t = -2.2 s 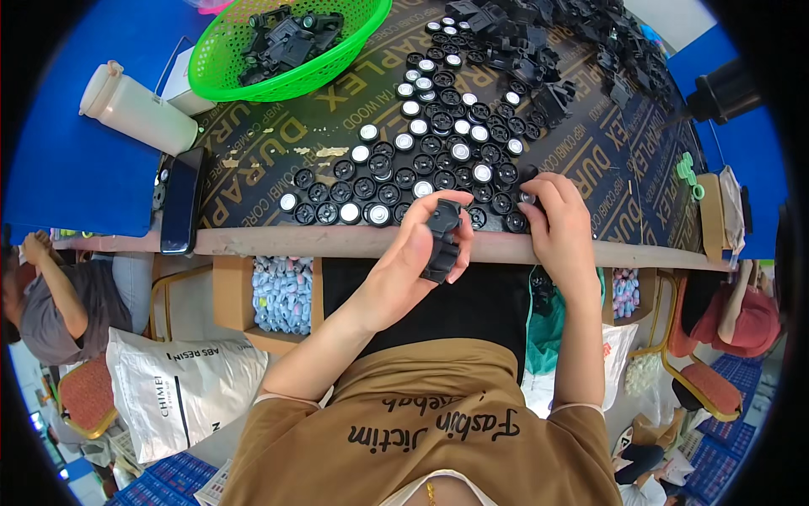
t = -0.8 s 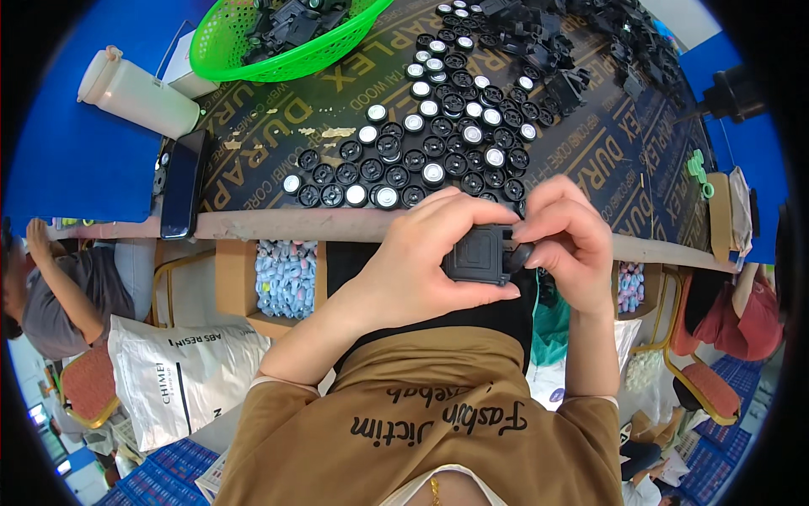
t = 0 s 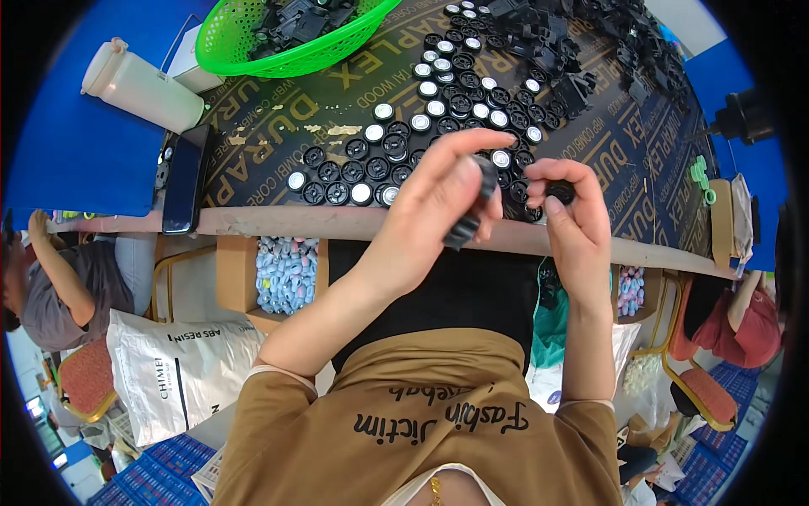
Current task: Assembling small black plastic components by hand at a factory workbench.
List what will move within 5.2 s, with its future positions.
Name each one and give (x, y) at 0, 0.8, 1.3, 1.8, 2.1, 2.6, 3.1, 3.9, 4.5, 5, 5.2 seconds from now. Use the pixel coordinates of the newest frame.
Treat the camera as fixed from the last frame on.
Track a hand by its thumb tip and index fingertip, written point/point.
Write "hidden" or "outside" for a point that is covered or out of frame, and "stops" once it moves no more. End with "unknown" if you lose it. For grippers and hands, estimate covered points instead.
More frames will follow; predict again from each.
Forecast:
black plastic toy chassis: (469, 209) (475, 186) (481, 193) (489, 208) (492, 217) (490, 186) hidden hidden hidden hidden hidden
black plastic toy chassis: hidden hidden hidden hidden hidden hidden (571, 37) (446, 108) (468, 190) (474, 259) (480, 269)
small black toy wheel: (485, 175) (471, 147) (475, 152) (480, 163) (482, 168) (483, 149) hidden hidden hidden hidden hidden
small black toy wheel: (559, 192) (482, 246) (484, 259) (492, 257) (497, 264) (494, 219) hidden hidden hidden hidden hidden
small black toy wheel: hidden hidden hidden hidden hidden hidden hidden (555, 135) (538, 210) (516, 264) (516, 267)
left hand: (479, 170)/(501, 146) (431, 134)/(485, 141) (433, 139)/(488, 143) (431, 149)/(496, 151) (429, 161)/(498, 156) (493, 164)/(497, 138) (562, 70)/(567, 54) (423, 76)/(470, 81) (479, 209)/(489, 163) (502, 282)/(511, 211) (502, 291)/(516, 226)
right hand: (546, 198)/(546, 167) (482, 261)/(494, 234) (498, 270)/(494, 242) (500, 264)/(514, 252) (497, 258)/(511, 245) (499, 214)/(525, 172) (550, 139)/(552, 113) (559, 141)/(560, 128) (543, 211)/(540, 180) (511, 273)/(514, 207) (510, 270)/(499, 211)

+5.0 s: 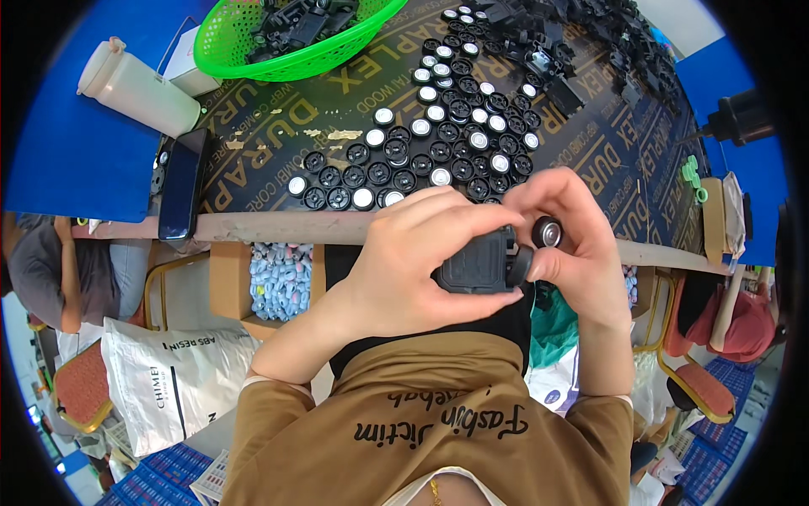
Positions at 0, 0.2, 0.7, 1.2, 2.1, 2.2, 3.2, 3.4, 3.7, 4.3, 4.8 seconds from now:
black plastic toy chassis: (478, 262) (484, 271) (464, 191) (467, 167) (484, 197) (483, 198) hidden hidden hidden hidden hidden
black plastic toy chassis: (565, 96) (565, 96) (565, 96) (565, 96) (565, 96) (565, 96) (568, 96) (567, 101) (570, 41) (476, 184) (490, 235)
small black toy wheel: (520, 266) (518, 269) (479, 148) (464, 133) (478, 152) (476, 154) hidden hidden hidden hidden hidden
small black toy wheel: (547, 233) (537, 241) (556, 193) (548, 218) (491, 242) (490, 244) hidden hidden hidden hidden hidden
small black toy wheel: hidden hidden hidden hidden hidden hidden hidden hidden (588, 138) (556, 202) (528, 233)
left hand: (505, 283)/(514, 214) (505, 293)/(519, 229) (460, 149)/(493, 129) (435, 126)/(479, 138) (448, 149)/(495, 154) (447, 150)/(493, 154) (553, 71)/(581, 71) (572, 89)/(594, 96) (570, 28)/(571, 16) (489, 217)/(483, 125) (504, 266)/(511, 195)
right hand: (515, 274)/(516, 211) (514, 272)/(501, 215) (542, 206)/(542, 175) (546, 209)/(527, 188) (487, 235)/(507, 205) (485, 234)/(504, 207) (539, 143)/(538, 121) (545, 142)/(545, 124) (591, 127)/(581, 118) (562, 199)/(542, 178) (544, 236)/(536, 205)

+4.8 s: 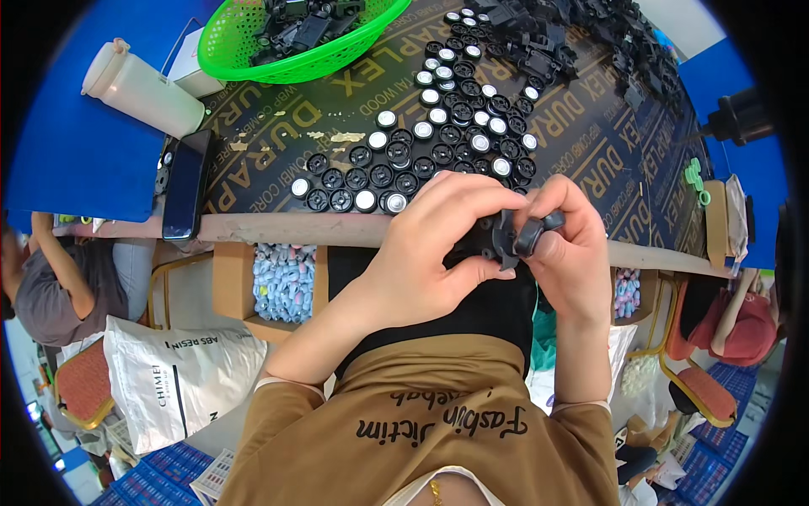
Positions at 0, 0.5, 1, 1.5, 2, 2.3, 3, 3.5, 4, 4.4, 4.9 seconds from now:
black plastic toy chassis: (490, 239) (497, 269) (459, 180) (496, 200) (493, 212) outside hidden hidden hidden hidden hidden
black plastic toy chassis: hidden hidden hidden hidden hidden hidden (558, 69) (514, 105) (423, 184) (431, 204) (479, 221)
small black toy wheel: (528, 237) (515, 260) (473, 143) (498, 159) (481, 169) hidden hidden hidden hidden hidden hidden
small black toy wheel: (552, 221) (540, 237) (552, 211) (496, 249) (506, 251) hidden hidden hidden hidden hidden hidden
small black toy wheel: hidden hidden hidden hidden hidden hidden (561, 145) (596, 126) (603, 143) (570, 194) (530, 237)
small black toy wheel: hidden hidden hidden hidden hidden hidden hidden (601, 179) (590, 204) (574, 235) (569, 240)
left hand: (505, 270)/(511, 199) (495, 284)/(527, 233) (446, 146)/(473, 127) (445, 143)/(506, 144) (449, 194)/(490, 151) outside (537, 84)/(549, 76) (519, 96)/(524, 76) (445, 161)/(445, 140) (469, 194)/(469, 161) (496, 257)/(502, 180)
right hand: (543, 240)/(536, 209) (508, 259)/(520, 235) (531, 224)/(527, 203) (502, 249)/(505, 241) (496, 229)/(533, 179) (554, 155)/(549, 122) (563, 155)/(561, 136) (608, 128)/(590, 123) (614, 141)/(595, 137) (576, 193)/(566, 176) (539, 240)/(535, 210)

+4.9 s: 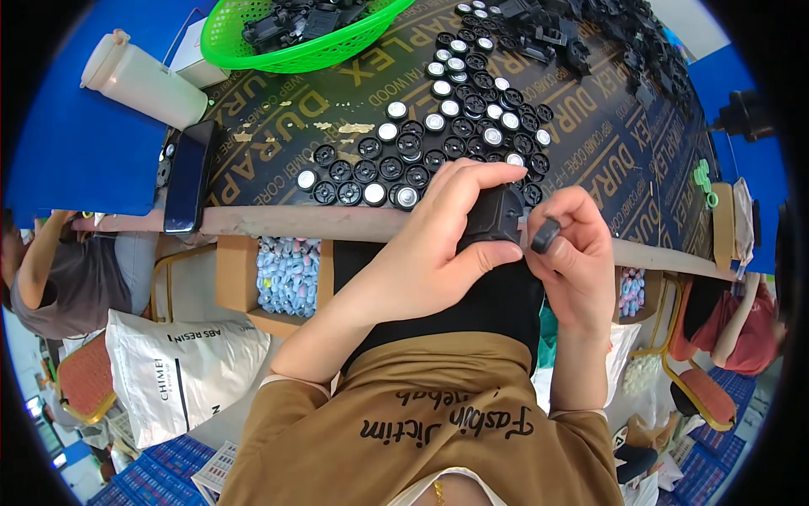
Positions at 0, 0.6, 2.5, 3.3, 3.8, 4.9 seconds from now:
black plastic toy chassis: (493, 218) (509, 252) (511, 204) (508, 212) outside hidden
small black toy wheel: (545, 235) (538, 251) (509, 153) (498, 171) hidden hidden
small black toy wheel: (583, 239) (577, 246) (518, 257) (509, 252) hidden hidden
left hand: (510, 255)/(517, 176) (515, 278)/(551, 209) (466, 141)/(517, 137) (468, 175)/(499, 152) outside (534, 39)/(533, 18)
right hand: (554, 239)/(550, 208) (533, 261)/(546, 229) (515, 259)/(539, 241) (503, 237)/(513, 218) (553, 146)/(554, 106) (549, 149)/(549, 131)

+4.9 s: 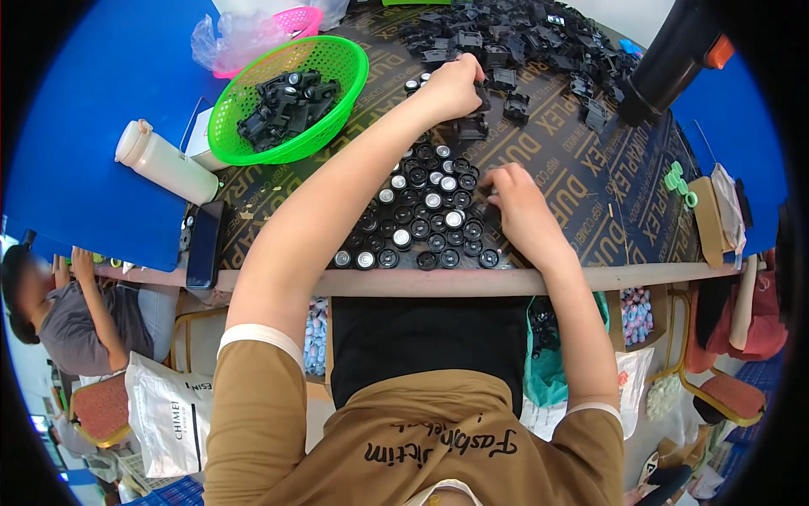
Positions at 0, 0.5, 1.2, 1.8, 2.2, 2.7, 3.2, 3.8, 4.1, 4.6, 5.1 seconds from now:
black plastic toy chassis: (479, 94) (410, 126) (411, 254) (436, 305) (441, 276) (417, 226) (429, 237) (419, 268) (391, 186) hidden hidden
small black toy wheel: (487, 190) (517, 193) (508, 229) (456, 301) (458, 271) (414, 193) (422, 203) (408, 233) hidden hidden hidden
small black toy wheel: hidden hidden (532, 234) (479, 280) (484, 256) (496, 254) (441, 285) (433, 303) hidden hidden hidden
small black toy wheel: hidden hidden hidden hidden hidden hidden hidden hidden hidden (475, 186) (528, 144)
left hand: (478, 99)/(474, 79) (406, 113)/(421, 111) (438, 289)/(430, 215) (443, 322)/(450, 260) (450, 296)/(453, 226) (385, 190)/(429, 191) (391, 202)/(434, 190) (373, 244)/(416, 213) (394, 181)/(399, 155) (458, 120)/(461, 104) (486, 129)/(491, 105)
right hand: (498, 199)/(494, 183) (526, 183)/(513, 181) (505, 235)/(499, 215) (446, 304)/(454, 256) (454, 273)/(471, 243) (508, 243)/(479, 239) (439, 294)/(441, 278) (419, 298)/(442, 237) (466, 245)/(469, 195) (490, 193)/(475, 173) (538, 149)/(526, 139)

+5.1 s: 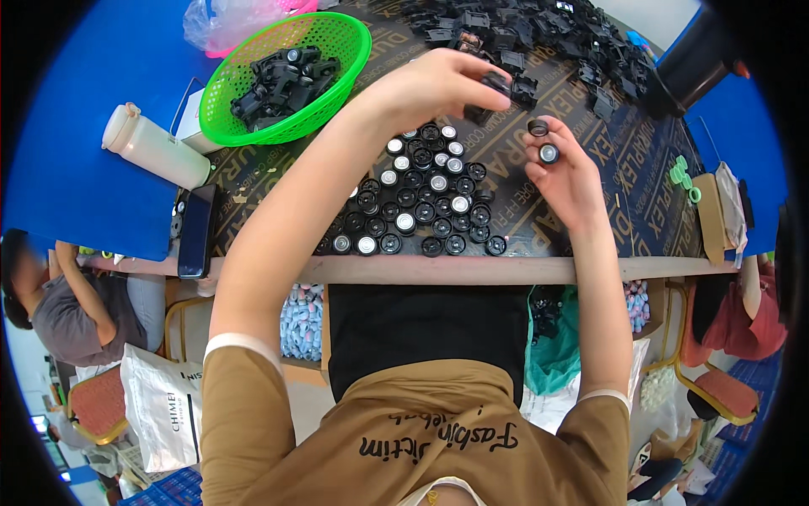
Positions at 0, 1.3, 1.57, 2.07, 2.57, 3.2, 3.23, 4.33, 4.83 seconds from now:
black plastic toy chassis: (488, 97) (443, 295) (393, 222) (417, 209) (419, 238) hidden hidden hidden hidden
black plastic toy chassis: hidden hidden hidden hidden hidden hidden hidden (438, 213) (427, 235)
black plastic toy chassis: hidden hidden hidden hidden hidden hidden hidden (446, 262) (476, 280)
small black toy wheel: (538, 128) (464, 284) (411, 189) (424, 171) (404, 203) hidden hidden hidden hidden
small black toy wheel: (549, 153) (494, 263) (502, 224) (444, 268) (442, 269) hidden hidden hidden hidden
left hand: (498, 110)/(501, 86) (469, 309)/(464, 243) (391, 185)/(426, 170) (391, 159)/(439, 161) (407, 211)/(421, 180) (337, 57)/(313, 20) (346, 62)/(324, 24) (407, 184)/(415, 201) (396, 214)/(429, 209)
right hand: (549, 134)/(537, 123) (457, 271)/(472, 243) (488, 224)/(497, 202) (442, 276)/(444, 255) (443, 260)/(461, 230) (481, 55)/(456, 29) (481, 59)/(455, 34) (461, 275)/(478, 211) (480, 277)/(479, 233)

